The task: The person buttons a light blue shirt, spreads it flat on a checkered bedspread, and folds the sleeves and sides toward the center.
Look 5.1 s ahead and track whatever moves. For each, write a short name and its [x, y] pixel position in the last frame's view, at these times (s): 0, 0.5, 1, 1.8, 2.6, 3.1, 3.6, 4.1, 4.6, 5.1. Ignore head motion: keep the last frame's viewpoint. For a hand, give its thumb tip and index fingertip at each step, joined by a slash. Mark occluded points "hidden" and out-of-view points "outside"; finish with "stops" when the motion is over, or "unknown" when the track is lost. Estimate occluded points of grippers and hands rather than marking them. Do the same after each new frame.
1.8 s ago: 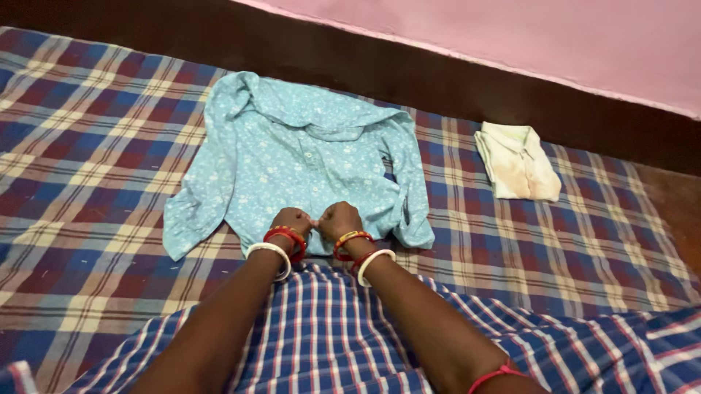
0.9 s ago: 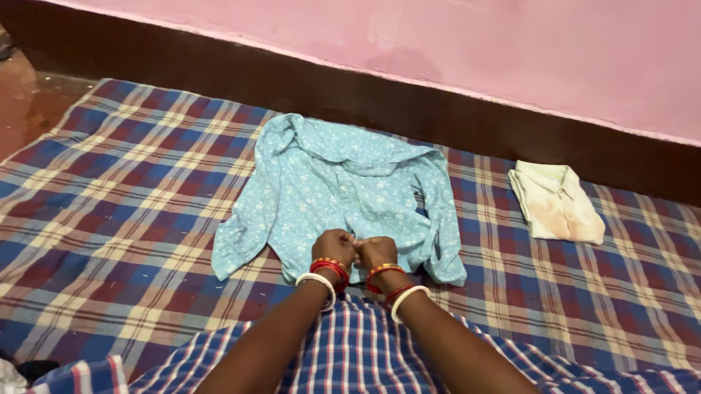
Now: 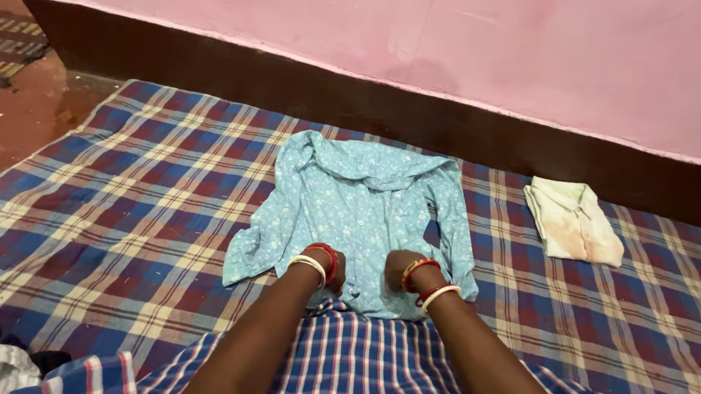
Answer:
light blue floral shirt: [364, 221] [362, 215] [355, 217] [362, 220] [365, 228] [361, 229] [360, 228] [359, 229] [355, 227] [365, 240]
left hand: [330, 285]/[330, 277] [363, 252]/[346, 246] [352, 241]/[356, 245] [371, 235]/[367, 235] [329, 265]/[326, 261] [358, 239]/[348, 250] [358, 237]/[358, 239] [352, 235]/[353, 235] [360, 236]/[358, 232] [363, 230]/[359, 231]
right hand: [397, 281]/[399, 277] [364, 253]/[369, 252] [354, 241]/[364, 248] [375, 238]/[372, 241] [413, 255]/[416, 257] [360, 258]/[364, 252] [357, 235]/[365, 243] [360, 236]/[369, 245] [364, 245]/[367, 242] [368, 237]/[375, 246]

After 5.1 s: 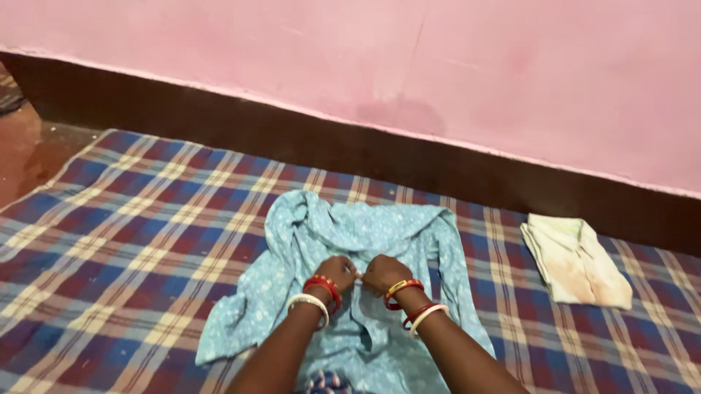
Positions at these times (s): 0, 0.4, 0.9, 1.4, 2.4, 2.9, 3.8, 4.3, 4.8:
light blue floral shirt: [359, 280] [358, 263] [363, 264] [360, 254] [359, 254] [360, 255] stops
left hand: [356, 269]/[352, 269] [365, 293]/[352, 275] [361, 268]/[354, 261] [356, 252]/[348, 256] [352, 254]/[353, 254] [349, 244]/[350, 240] [357, 232]/[358, 239] [355, 235]/[357, 239] [353, 247]/[348, 238]
right hand: [362, 278]/[370, 286] [385, 194]/[392, 174] [369, 241]/[372, 242] [363, 257]/[361, 256] [359, 254]/[360, 258] [356, 255]/[361, 257] [364, 231]/[366, 233] [359, 235]/[364, 241] [358, 267]/[372, 238]

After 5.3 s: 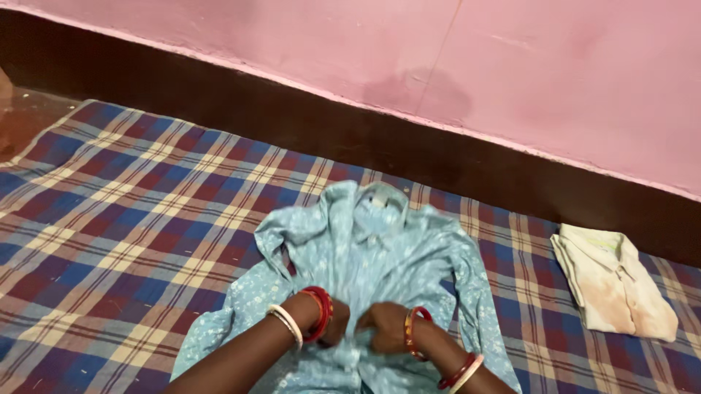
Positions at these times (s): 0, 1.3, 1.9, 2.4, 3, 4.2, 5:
left hand: [328, 324]/[328, 320] [351, 258]/[353, 258] [358, 261]/[357, 259] [360, 258]/[355, 260] [359, 255]/[357, 258] [360, 255]/[356, 259] [315, 231]/[271, 204]
right hand: [377, 345]/[359, 334] [364, 260]/[366, 264] [369, 255]/[365, 259] [372, 256]/[369, 262] [366, 258]/[372, 259] [364, 259]/[365, 259] [410, 242]/[440, 231]

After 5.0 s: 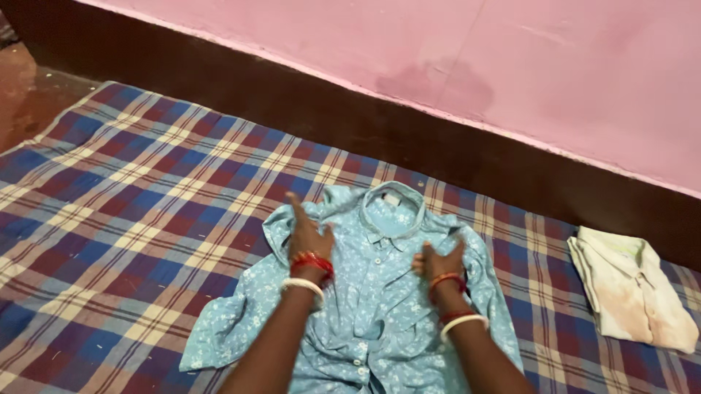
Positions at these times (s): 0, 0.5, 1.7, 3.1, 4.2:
light blue floral shirt: [373, 301] [382, 294] [374, 272] stops
left hand: [328, 227]/[285, 197] [323, 190]/[315, 188] [372, 247]/[369, 241] [375, 243]/[372, 248] [376, 244]/[372, 249]
right hand: [423, 243]/[455, 234] [447, 212]/[456, 217] [389, 250]/[390, 243] [393, 249]/[389, 249] [383, 249]/[383, 248]

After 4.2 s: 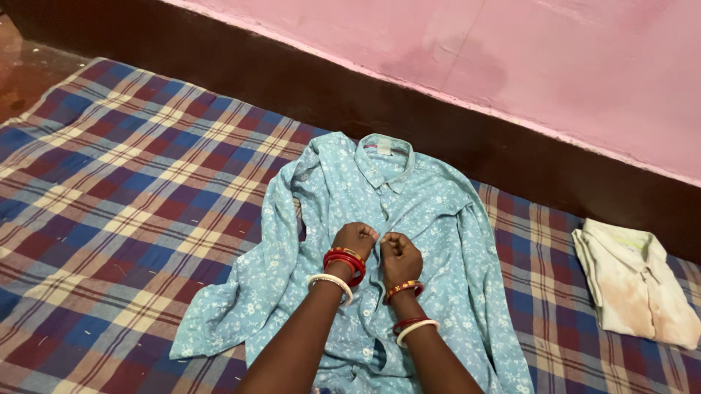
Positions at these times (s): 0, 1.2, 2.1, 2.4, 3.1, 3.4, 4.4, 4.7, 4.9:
light blue floral shirt: [375, 265] [374, 266] [374, 265] [373, 263] [372, 265] [372, 264] [374, 273] [372, 282] [368, 283]
left hand: [376, 235]/[372, 240] [371, 234]/[371, 234] [372, 238]/[373, 239] [371, 233]/[370, 236] [372, 233]/[370, 236] [374, 232]/[371, 238] [362, 278]/[350, 263] [321, 375]/[340, 331] [338, 352]/[339, 332]
right hand: [383, 240]/[383, 239] [376, 238]/[382, 242] [380, 239]/[383, 242] [383, 236]/[384, 241] [378, 238]/[380, 240] [376, 235]/[380, 242] [405, 298]/[407, 272] outside/[405, 344] [406, 385]/[399, 361]

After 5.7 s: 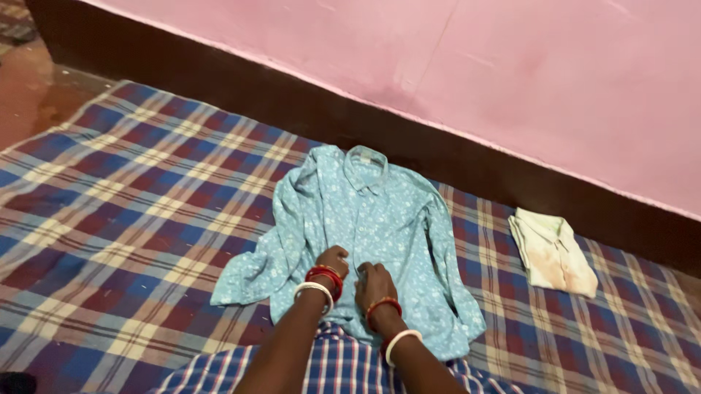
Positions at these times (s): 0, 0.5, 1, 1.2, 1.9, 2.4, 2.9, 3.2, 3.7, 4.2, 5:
left hand: [343, 263]/[345, 255] [351, 258]/[353, 256] [353, 259]/[351, 265] [352, 259]/[353, 263] [352, 258]/[354, 260] [357, 252]/[355, 257] [349, 248]/[347, 246] [322, 245]/[281, 222] [323, 209]/[289, 194] [354, 262]/[355, 251] [356, 256]/[351, 258]
right hand: [356, 284]/[361, 270] [365, 260]/[370, 257] [364, 264]/[364, 260] [365, 267]/[364, 260] [366, 257]/[363, 264] [357, 257]/[360, 259] [368, 260]/[370, 256] [400, 266]/[425, 272] [424, 231]/[450, 230] [355, 272]/[366, 258] [370, 263]/[371, 261]

